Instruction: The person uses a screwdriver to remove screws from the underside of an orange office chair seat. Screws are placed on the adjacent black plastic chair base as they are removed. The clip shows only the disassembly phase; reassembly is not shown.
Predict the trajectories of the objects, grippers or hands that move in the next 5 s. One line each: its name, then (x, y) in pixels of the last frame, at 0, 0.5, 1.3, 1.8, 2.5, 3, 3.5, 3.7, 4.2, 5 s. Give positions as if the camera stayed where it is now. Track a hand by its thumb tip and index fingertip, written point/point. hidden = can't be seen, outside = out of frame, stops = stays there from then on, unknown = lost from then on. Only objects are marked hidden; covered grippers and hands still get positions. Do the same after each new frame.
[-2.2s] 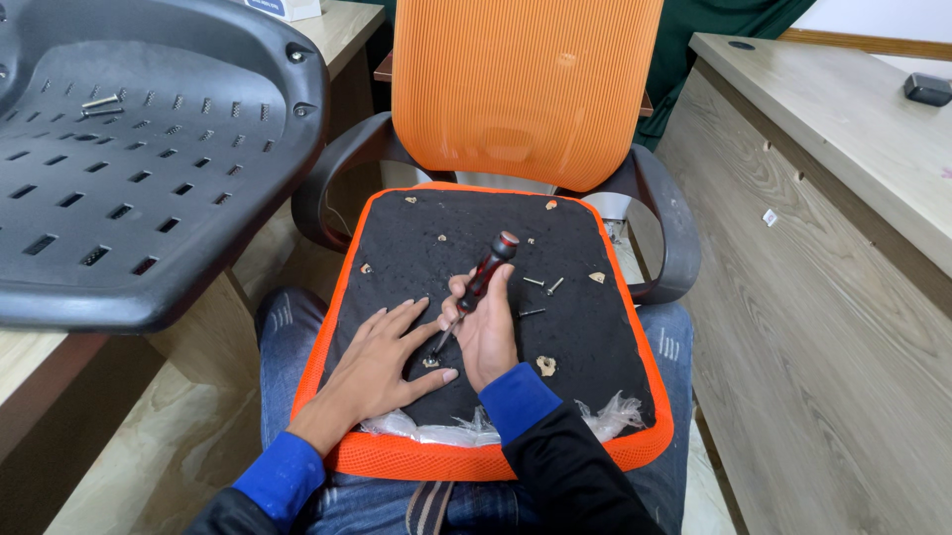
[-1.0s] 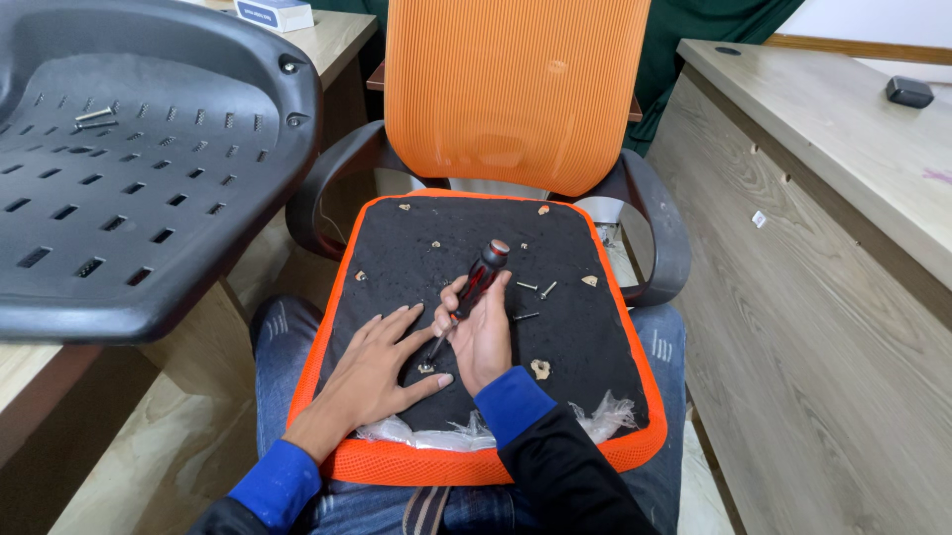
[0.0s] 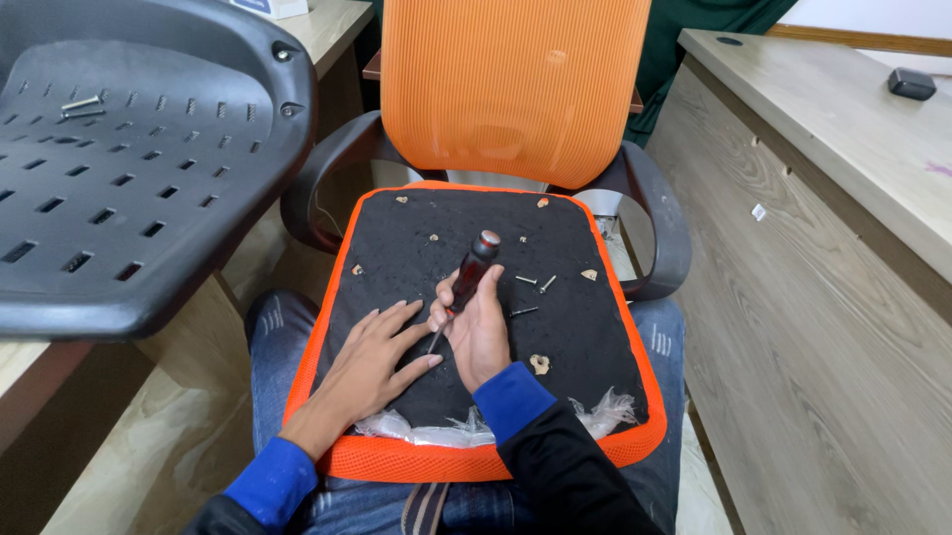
left hand: (435, 363)/(430, 326) (436, 365)/(420, 348) stops

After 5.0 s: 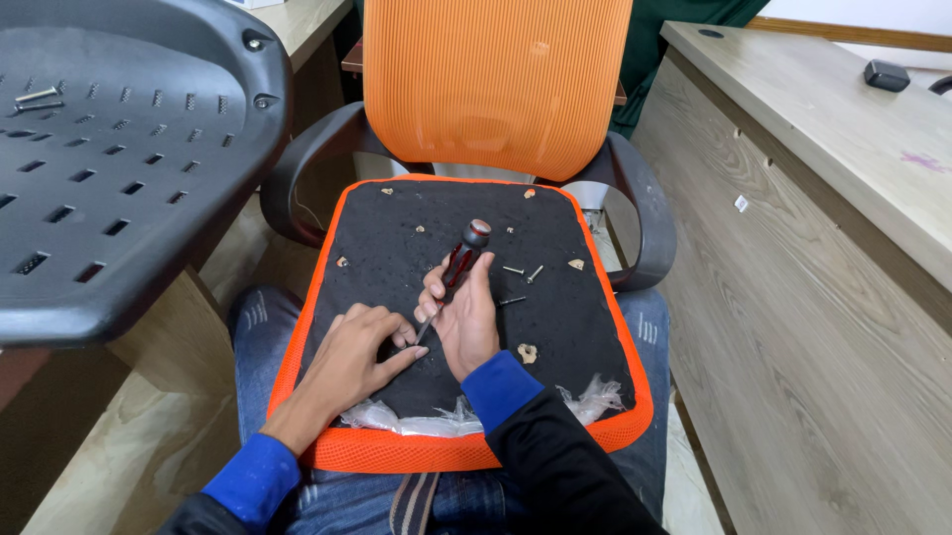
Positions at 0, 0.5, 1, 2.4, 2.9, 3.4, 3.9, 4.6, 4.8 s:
left hand: (421, 356)/(406, 339) (422, 355)/(407, 338) (421, 357)/(405, 338) (433, 378)/(418, 309) (432, 377)/(417, 310) (433, 376)/(417, 309) (418, 372)/(420, 312) (404, 350)/(418, 313) (404, 350)/(418, 315)

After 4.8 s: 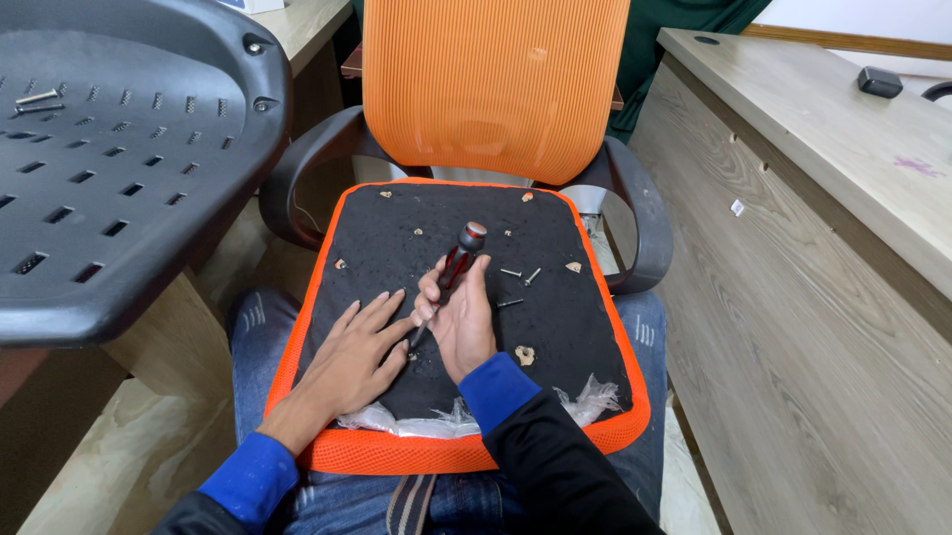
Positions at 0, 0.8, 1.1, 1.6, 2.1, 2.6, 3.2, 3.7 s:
right hand: (490, 256)/(439, 274) (491, 258)/(442, 276) (489, 258)/(438, 277) (491, 256)/(441, 275) (490, 260)/(438, 279) (492, 259)/(444, 272) (494, 253)/(440, 270) (469, 262)/(419, 272)

